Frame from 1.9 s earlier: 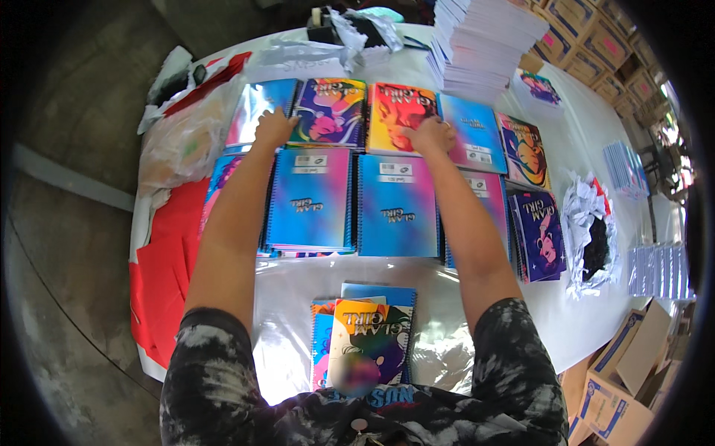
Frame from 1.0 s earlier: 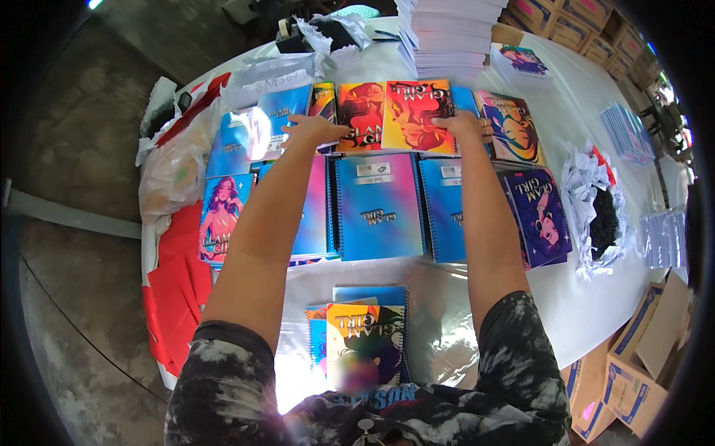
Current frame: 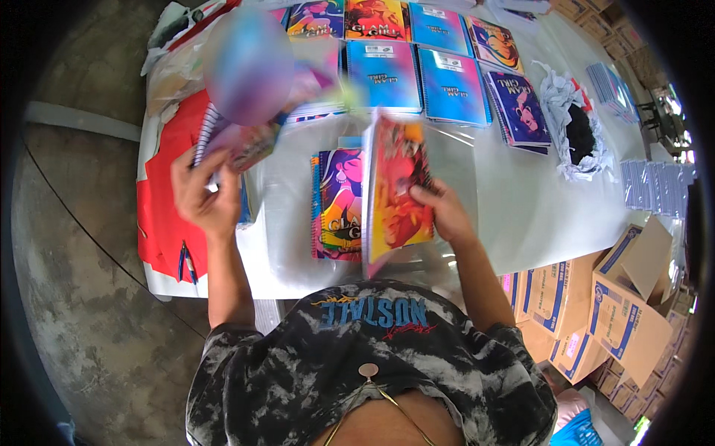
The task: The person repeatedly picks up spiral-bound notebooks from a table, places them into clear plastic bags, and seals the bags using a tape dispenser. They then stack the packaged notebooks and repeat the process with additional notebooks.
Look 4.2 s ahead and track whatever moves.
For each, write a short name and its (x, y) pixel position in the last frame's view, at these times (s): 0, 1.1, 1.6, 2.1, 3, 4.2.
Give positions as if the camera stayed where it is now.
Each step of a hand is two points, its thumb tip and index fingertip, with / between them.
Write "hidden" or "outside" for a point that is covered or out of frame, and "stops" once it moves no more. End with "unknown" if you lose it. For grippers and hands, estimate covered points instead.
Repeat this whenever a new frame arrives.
red and yellow spiral notebook: (398, 192) (360, 233) (360, 233) (360, 233) hidden hidden
blue and pink spiral notebook: (494, 43) (494, 43) (487, 45) (353, 189) hidden hidden
stack of assorted spiral notebooks: (341, 203) (341, 203) (341, 203) (341, 203) (369, 225) (360, 200)
left hand: (228, 165)/(215, 158) (355, 228)/(344, 195) (335, 220)/(323, 194) (330, 211)/(318, 186) (348, 257)/(308, 200) (287, 203)/(272, 200)
right hand: (421, 184)/(416, 176) (482, 89)/(485, 94) (480, 77)/(486, 67) (384, 194)/(397, 181) (398, 264)/(425, 191) (454, 206)/(468, 198)

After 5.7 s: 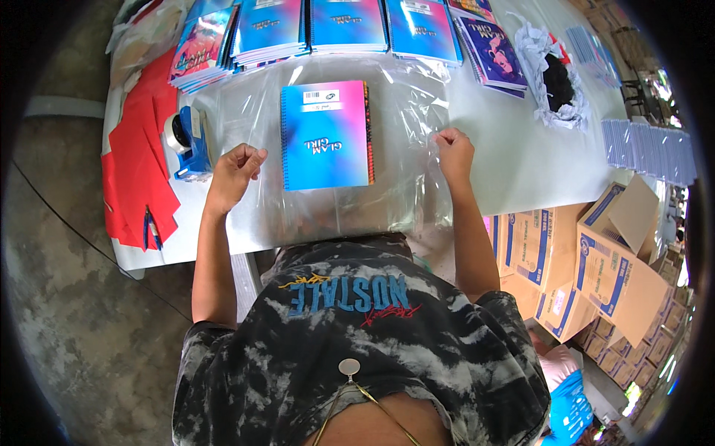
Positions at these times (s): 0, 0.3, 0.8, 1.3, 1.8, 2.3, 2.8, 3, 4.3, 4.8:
clear plastic wrapping sheet: (349, 156) (350, 154) (349, 151) (340, 151) (339, 149) (331, 146) (329, 148) (328, 147) (335, 147) (335, 151)
left hand: (265, 151)/(259, 165) (263, 146)/(259, 161) (272, 145)/(270, 154) (261, 152)/(241, 143) (256, 138)/(255, 146) (300, 142)/(296, 148) (288, 123)/(289, 94) (311, 73)/(292, 79) (348, 219)/(339, 186) (171, 174)/(183, 169)
right hand: (435, 138)/(444, 129) (424, 137)/(432, 135) (413, 129)/(412, 139) (403, 132)/(401, 137) (411, 135)/(415, 142) (366, 136)/(369, 143) (318, 153)/(329, 155) (318, 153)/(326, 154) (325, 156)/(332, 161) (337, 153)/(315, 126)

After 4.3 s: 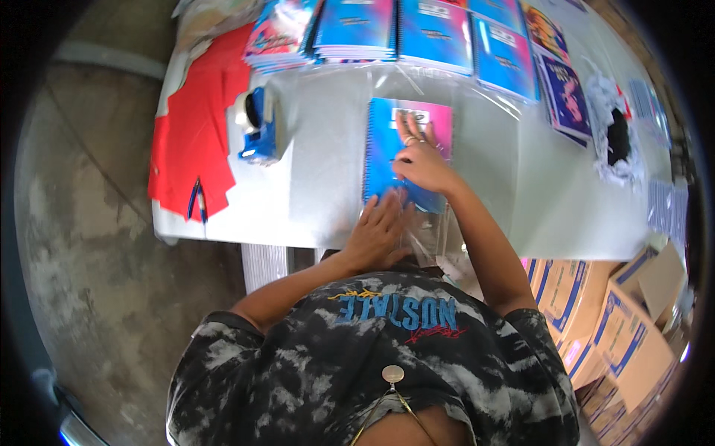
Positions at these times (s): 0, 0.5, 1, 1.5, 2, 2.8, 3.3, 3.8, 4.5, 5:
stack of assorted spiral notebooks: (407, 154) (407, 154) (407, 154) (409, 160) (406, 136) (402, 123) (399, 125) (390, 130) (393, 141) (383, 145)
clear plastic wrapping sheet: (407, 162) (403, 167) (402, 166) (408, 163) (406, 138) (399, 128) (398, 132) (391, 136) (395, 135) (385, 145)
left hand: (404, 235)/(403, 201) (231, 152)/(245, 148) (404, 140)/(381, 133) (374, 129)/(359, 102) (379, 130)/(372, 107) (416, 93)/(412, 72) (236, 127)/(218, 121) (245, 173)/(246, 174) (407, 174)/(395, 192) (353, 136)/(336, 104)
right hand: (396, 169)/(401, 175) (407, 168)/(390, 135) (401, 174)/(401, 99) (449, 139)/(463, 112) (446, 103)/(464, 85) (412, 130)/(404, 106) (412, 132)/(412, 139) (414, 131)/(412, 137) (385, 135)/(380, 84) (418, 163)/(434, 109)

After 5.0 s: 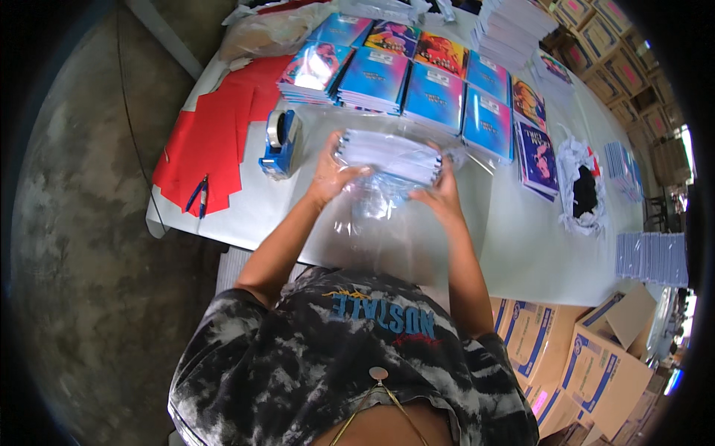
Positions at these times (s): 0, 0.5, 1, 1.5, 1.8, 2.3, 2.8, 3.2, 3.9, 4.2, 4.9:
stack of assorted spiral notebooks: (388, 165) (397, 158) (389, 149) (397, 154) (390, 147) (389, 152) (389, 154) (391, 154) (384, 160) (391, 170) (463, 212)
clear plastic wrapping sheet: (388, 168) (399, 155) (389, 146) (397, 151) (395, 142) (388, 156) (388, 159) (390, 159) (383, 164) (390, 172) (463, 212)
left hand: (361, 161)/(351, 136) (276, 37)/(285, 32) (374, 155)/(378, 140) (382, 91)/(391, 73) (397, 84)/(395, 69) (352, 188)/(358, 194) (272, 150)/(268, 162) (238, 161)/(242, 166) (342, 185)/(335, 202) (330, 178)/(332, 190) (446, 198)/(453, 190)
right hand: (409, 190)/(426, 151) (512, 142)/(503, 135) (415, 129)/(434, 105) (393, 164)/(394, 146) (395, 166)/(393, 147) (405, 169)/(403, 171) (402, 169)/(403, 174) (404, 170)/(404, 175) (388, 175)/(399, 123) (393, 169)/(394, 151) (466, 287)/(465, 255)

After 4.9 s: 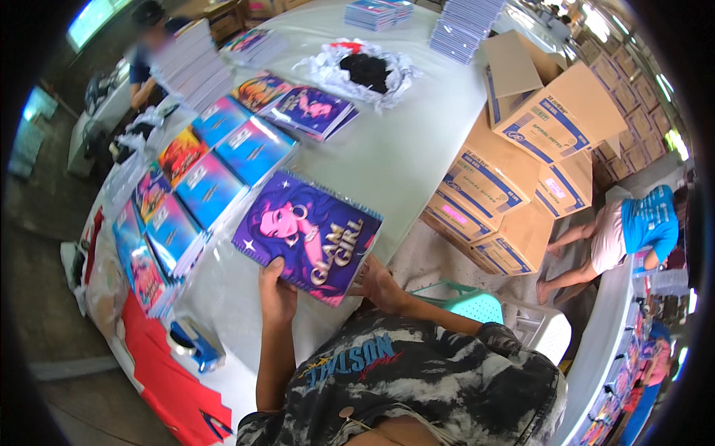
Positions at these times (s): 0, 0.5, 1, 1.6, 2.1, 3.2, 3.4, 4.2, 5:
stack of assorted spiral notebooks: (307, 235) (437, 80) (442, 62) stops
clear plastic wrapping sheet: (307, 235) (437, 80) (442, 62) stops
blue-backed spiral notebook: (309, 109) (309, 109) (309, 109) (354, 129) (376, 99) (277, 258) (277, 258) hidden hidden
spiral notebook with green and blue covers: hidden hidden hidden (169, 235) (169, 235) (169, 235) (148, 265) (276, 251) hidden
spiral notebook with multicolored portrait cover: hidden hidden hidden (204, 195) (204, 195) (204, 195) (210, 193) (225, 296) (225, 296)
left hand: (278, 259)/(279, 240) (373, 218)/(359, 209) (352, 201)/(335, 187) (327, 103)/(325, 103) (222, 140)/(216, 146) (193, 250)/(180, 240) (148, 282)/(155, 282) (184, 267)/(157, 257) (207, 282)/(206, 262)
right hand: (374, 270)/(349, 249) (455, 93)/(449, 92) (459, 66)/(462, 71) (378, 103)/(369, 95) (400, 110)/(397, 106) (200, 216)/(205, 192) (207, 223)/(208, 196) (299, 284)/(292, 246) (256, 192)/(251, 183)

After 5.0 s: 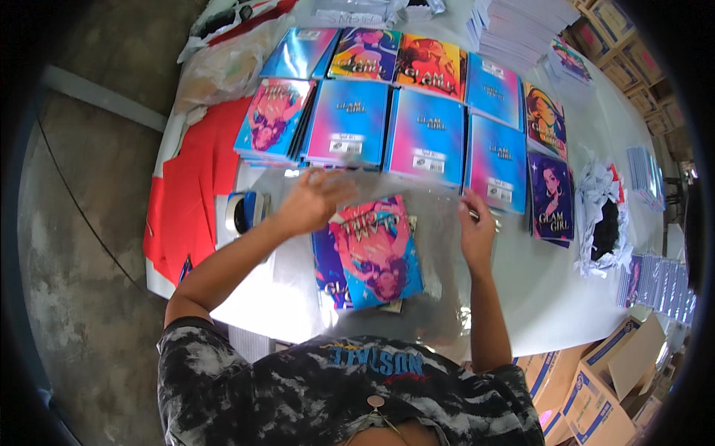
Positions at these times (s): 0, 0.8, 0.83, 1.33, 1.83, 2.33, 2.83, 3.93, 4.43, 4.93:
blue and purple spiral notebook: (301, 52) (306, 43) (304, 46) (326, 261) (326, 261) hidden hidden hidden hidden hidden
red and yellow spiral notebook: (430, 66) (442, 53) (442, 58) (403, 252) (375, 265) (375, 265) (375, 265) (375, 265) hidden hidden
purple illustrated spiral notebook: (365, 54) (365, 54) (365, 54) (365, 54) (373, 52) (339, 240) hidden hidden hidden hidden
blue and purple spiral notebook: (494, 89) (494, 89) (494, 89) (494, 89) (494, 89) (469, 148) (377, 255) (377, 255) hidden hidden
blue and pink spiral notebook: hidden hidden hidden (549, 122) (549, 122) (549, 122) (549, 122) (359, 263) hidden hidden
stack of assorted spiral notebooks: hidden hidden hidden hidden hidden hidden (367, 261) (363, 268) (355, 328) (389, 323)
left hand: (330, 200)/(352, 188) (285, 36)/(266, 27) (284, 36)/(267, 27) (313, 224)/(334, 208) (362, 61)/(330, 55) (319, 243)/(312, 247) (364, 285)/(354, 249) (344, 262)/(316, 241) (328, 342)/(308, 264) (360, 343)/(350, 286)
right hand: (462, 205)/(467, 188) (435, 61)/(435, 56) (446, 58)/(447, 53) (441, 222)/(431, 216) (480, 94)/(488, 90) (505, 179)/(501, 160) (498, 204)/(503, 199) (389, 258)/(397, 248) (382, 356)/(425, 297) (401, 359)/(440, 295)

